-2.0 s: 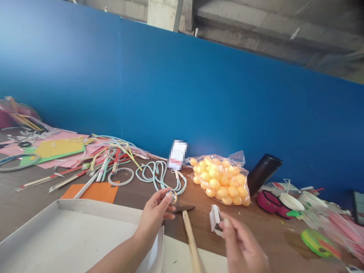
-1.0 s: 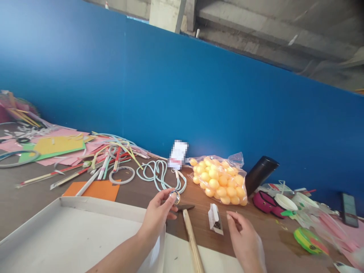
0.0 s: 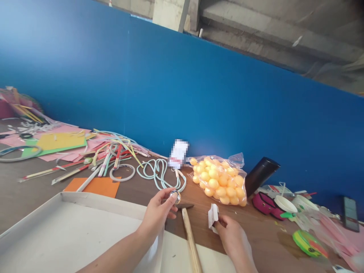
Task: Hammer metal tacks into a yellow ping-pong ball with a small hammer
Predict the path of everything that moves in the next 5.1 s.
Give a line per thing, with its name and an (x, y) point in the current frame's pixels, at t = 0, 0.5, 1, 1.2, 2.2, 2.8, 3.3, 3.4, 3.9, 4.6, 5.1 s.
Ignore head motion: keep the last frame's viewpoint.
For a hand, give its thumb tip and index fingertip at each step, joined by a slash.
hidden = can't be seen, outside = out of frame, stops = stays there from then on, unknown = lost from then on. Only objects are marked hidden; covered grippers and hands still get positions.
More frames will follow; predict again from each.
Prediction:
tack-studded yellow ping-pong ball: (176, 197) (176, 198) (176, 198) (177, 199) (181, 202) (188, 211) (190, 214) (190, 215) (191, 218) (191, 221) (192, 222)
small metal tack: hidden hidden hidden hidden (205, 219) (200, 221) (200, 219) (200, 219) (197, 218) (196, 220) (197, 222)
left hand: (177, 193)/(177, 190) (178, 194)/(177, 190) (178, 194)/(177, 191) (178, 194)/(177, 191) (182, 198)/(183, 193) (188, 207)/(191, 202) (189, 209)/(194, 205) (189, 210)/(194, 206) (190, 213)/(195, 208) (192, 218)/(198, 210) (192, 219)/(197, 211)
right hand: (217, 219)/(213, 220) (217, 218)/(214, 221) (216, 218)/(213, 217) (215, 218)/(212, 217) (208, 218)/(208, 219) (203, 219)/(199, 220) (206, 219)/(205, 224) (205, 218)/(203, 225) (202, 219)/(198, 220) (201, 220)/(199, 227) (200, 221)/(202, 228)

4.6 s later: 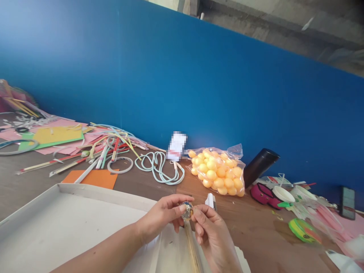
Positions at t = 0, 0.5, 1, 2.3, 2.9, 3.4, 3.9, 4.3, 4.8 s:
tack-studded yellow ping-pong ball: (187, 210) (187, 211) (188, 212) (187, 214) (185, 203) (183, 200) (173, 189) (172, 188) (170, 187)
small wooden-handled hammer: (191, 240) (191, 240) (191, 240) (191, 240) (191, 240) (189, 230) (198, 210) (193, 211) (191, 212)
left hand: (187, 207)/(194, 200) (187, 208)/(193, 200) (187, 208)/(194, 201) (189, 211)/(196, 204) (184, 200)/(190, 195) (182, 196)/(188, 192) (176, 184)/(177, 181) (175, 184)/(175, 180) (175, 184)/(174, 179)
right hand: (197, 209)/(195, 215) (196, 210)/(197, 216) (196, 210)/(198, 218) (194, 211)/(197, 217) (198, 212)/(197, 218) (189, 230)/(188, 224) (195, 213)/(198, 205) (193, 216)/(195, 201) (193, 217)/(195, 201)

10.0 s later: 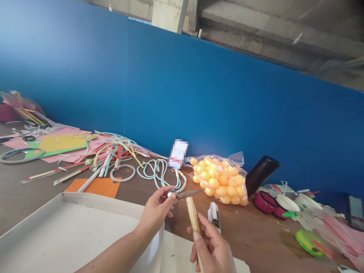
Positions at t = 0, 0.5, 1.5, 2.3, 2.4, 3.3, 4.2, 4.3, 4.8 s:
small wooden-handled hammer: (195, 223) (195, 222) (195, 222) (194, 224) (193, 225) (189, 229) (184, 235) (184, 235) (182, 249)
right hand: (196, 228)/(196, 211) (196, 228)/(197, 212) (195, 228)/(197, 211) (193, 226)/(195, 213) (192, 227)/(194, 214) (188, 232)/(188, 218) (186, 237)/(185, 224) (186, 237)/(184, 224) (191, 229)/(191, 220)

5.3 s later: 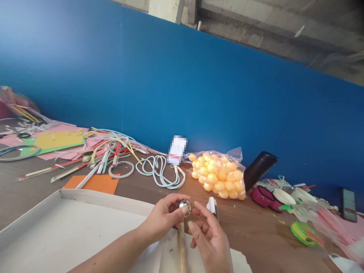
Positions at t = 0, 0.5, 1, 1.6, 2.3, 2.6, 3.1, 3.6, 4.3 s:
tack-studded yellow ping-pong ball: (185, 208) (189, 214) (189, 215) (185, 208) (185, 210) stops
left hand: (187, 207)/(189, 199) (191, 209)/(201, 208) (192, 212)/(201, 213) (186, 204)/(191, 199) (189, 205)/(192, 201) stops
right hand: (193, 220)/(196, 204) (190, 223)/(191, 205) (191, 223)/(191, 205) (234, 208)/(232, 203) (215, 211)/(212, 211) (215, 210)/(212, 212) (217, 212)/(212, 210) (216, 209)/(213, 212) (216, 207)/(212, 210)

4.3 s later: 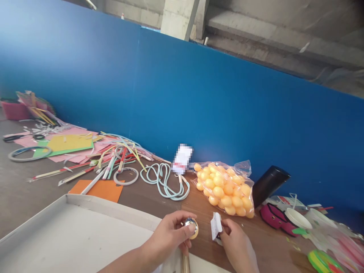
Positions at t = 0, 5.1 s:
right hand: (222, 225)/(218, 227) (219, 171)/(217, 166)

